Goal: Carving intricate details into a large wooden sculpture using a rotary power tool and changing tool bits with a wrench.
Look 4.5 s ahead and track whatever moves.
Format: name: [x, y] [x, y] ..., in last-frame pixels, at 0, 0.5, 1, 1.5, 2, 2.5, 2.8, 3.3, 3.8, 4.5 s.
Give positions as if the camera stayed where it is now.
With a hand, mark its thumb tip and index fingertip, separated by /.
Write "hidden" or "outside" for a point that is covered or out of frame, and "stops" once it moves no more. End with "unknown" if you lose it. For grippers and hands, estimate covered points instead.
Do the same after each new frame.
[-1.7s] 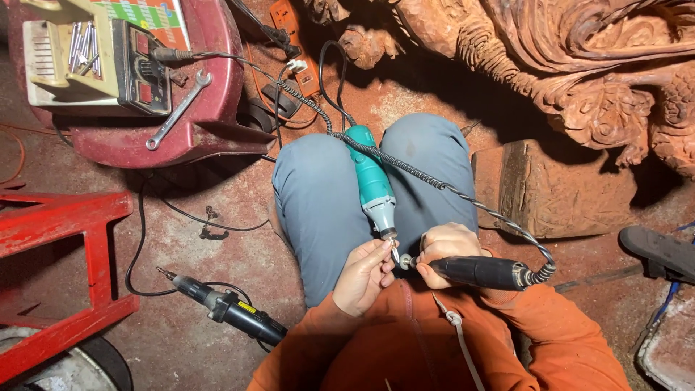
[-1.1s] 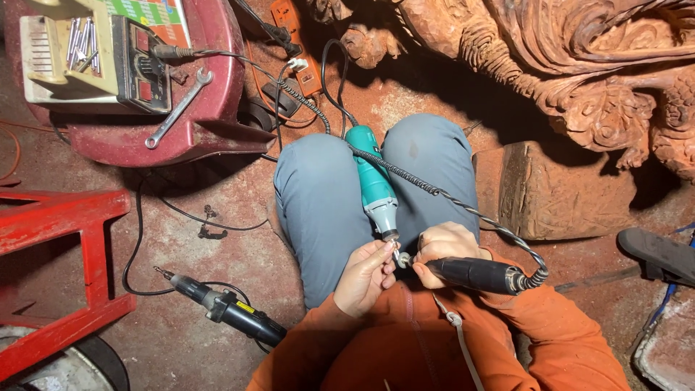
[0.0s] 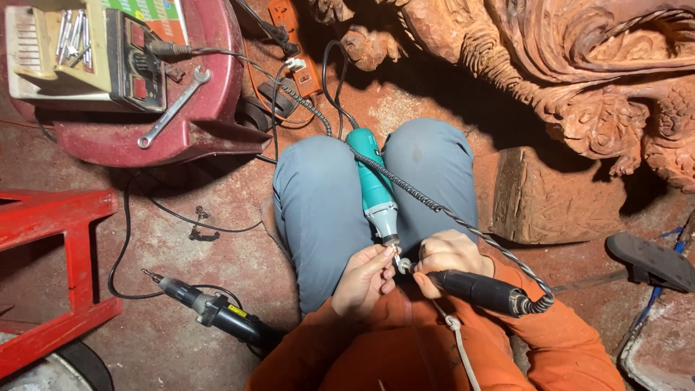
black rotary handpiece with coiled cord: [476, 289] [480, 301] [473, 287] [479, 311] [476, 300] [477, 302] [476, 290] [472, 282] [468, 284] [462, 271]

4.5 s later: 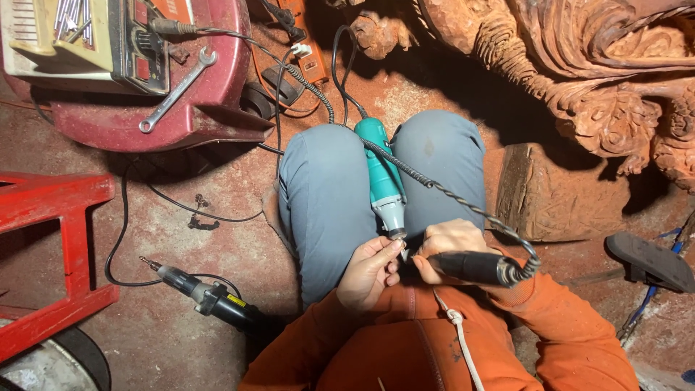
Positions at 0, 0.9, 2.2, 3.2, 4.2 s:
black rotary handpiece with coiled cord: [470, 266] [481, 258] [468, 264] [459, 238] [467, 287]
right hand: [414, 256]/[426, 265] [425, 245]/[437, 258] [414, 255]/[427, 267] [410, 247]/[419, 252] [420, 267]/[450, 277]

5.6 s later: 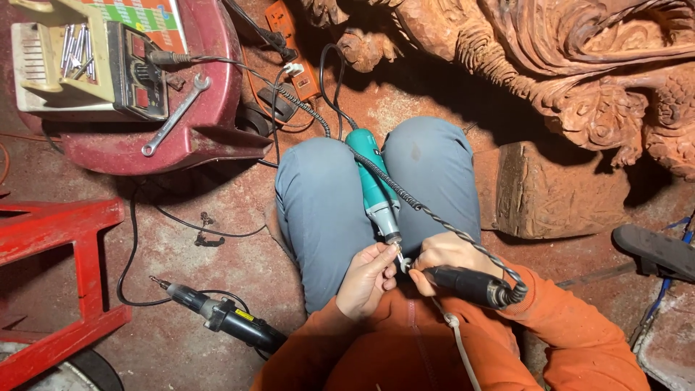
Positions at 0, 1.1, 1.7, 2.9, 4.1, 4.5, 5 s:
black rotary handpiece with coiled cord: [462, 283] [439, 218] [420, 217] [406, 237] [408, 238] [406, 245] [402, 244]
left hand: [399, 245]/[392, 253] [397, 244]/[387, 251] [390, 243]/[380, 252] [384, 244]/[379, 254] [387, 246]/[385, 254] stops
right hand: [418, 272]/[425, 273] [403, 243]/[411, 240] [399, 239]/[405, 236] [393, 255]/[408, 248] [396, 258]/[412, 250] [395, 264]/[413, 255] [393, 261]/[408, 252]

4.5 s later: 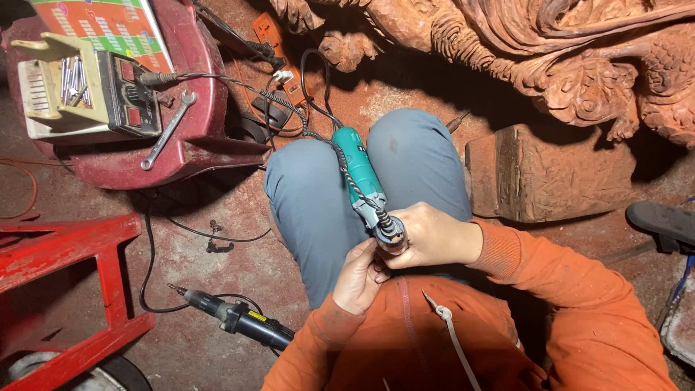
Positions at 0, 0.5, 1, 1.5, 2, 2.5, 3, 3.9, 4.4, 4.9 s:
black rotary handpiece with coiled cord: [391, 236] [387, 235] [395, 227] [389, 228] [433, 210] [460, 260] [451, 254] [445, 247] [455, 274] [444, 264]
right hand: [382, 255]/[398, 245] [380, 252]/[393, 242] [383, 247]/[401, 237] [382, 250]/[396, 240] [391, 229]/[402, 229] [404, 257]/[416, 261] [397, 250]/[410, 253] [395, 242]/[407, 248] [405, 262]/[412, 262] [402, 254]/[410, 255]

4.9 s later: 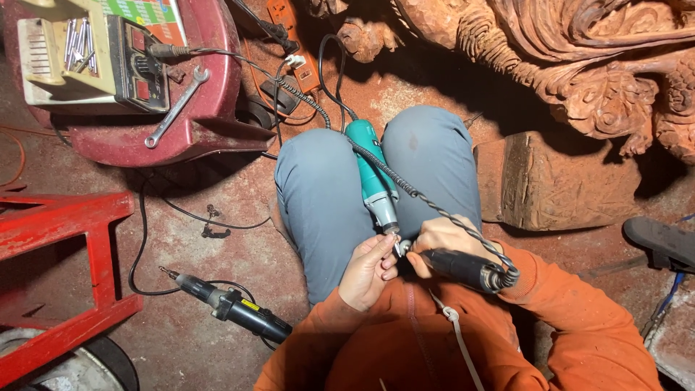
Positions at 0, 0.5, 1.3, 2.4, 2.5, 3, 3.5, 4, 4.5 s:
black rotary handpiece with coiled cord: [458, 268] [458, 269] [448, 238] [444, 227] [443, 220] [442, 202] [465, 238] [450, 239] [461, 279]
right hand: [415, 256]/[422, 257] [410, 260]/[416, 260] [404, 236]/[418, 245] [400, 244]/[411, 246] [401, 239]/[410, 241] [405, 237]/[414, 240] [412, 249]/[422, 252] [403, 241]/[420, 250] [415, 266]/[425, 270]

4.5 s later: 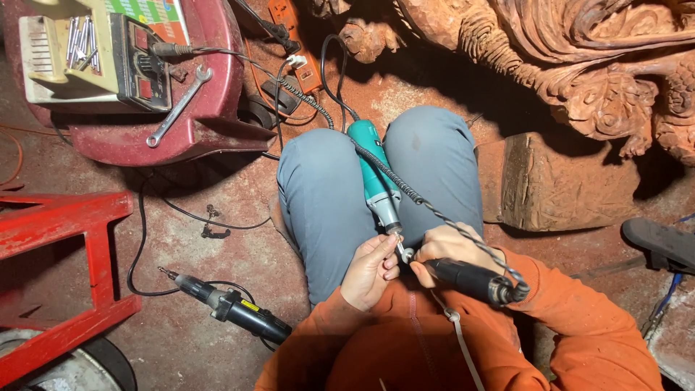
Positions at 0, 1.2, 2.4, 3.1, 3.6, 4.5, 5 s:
black rotary handpiece with coiled cord: [465, 279] [473, 243] [497, 200] [458, 205] [439, 207] [431, 213] [425, 221]
left hand: [397, 233]/[392, 243] [397, 236]/[392, 246] [405, 246]/[402, 253] [399, 237]/[403, 240] [397, 236]/[390, 244] stops
right hand: [419, 266]/[429, 271] [414, 238]/[425, 248] [444, 217]/[451, 224] [415, 227]/[424, 233] [407, 226]/[417, 229] [405, 234]/[413, 232] [402, 234]/[412, 232]

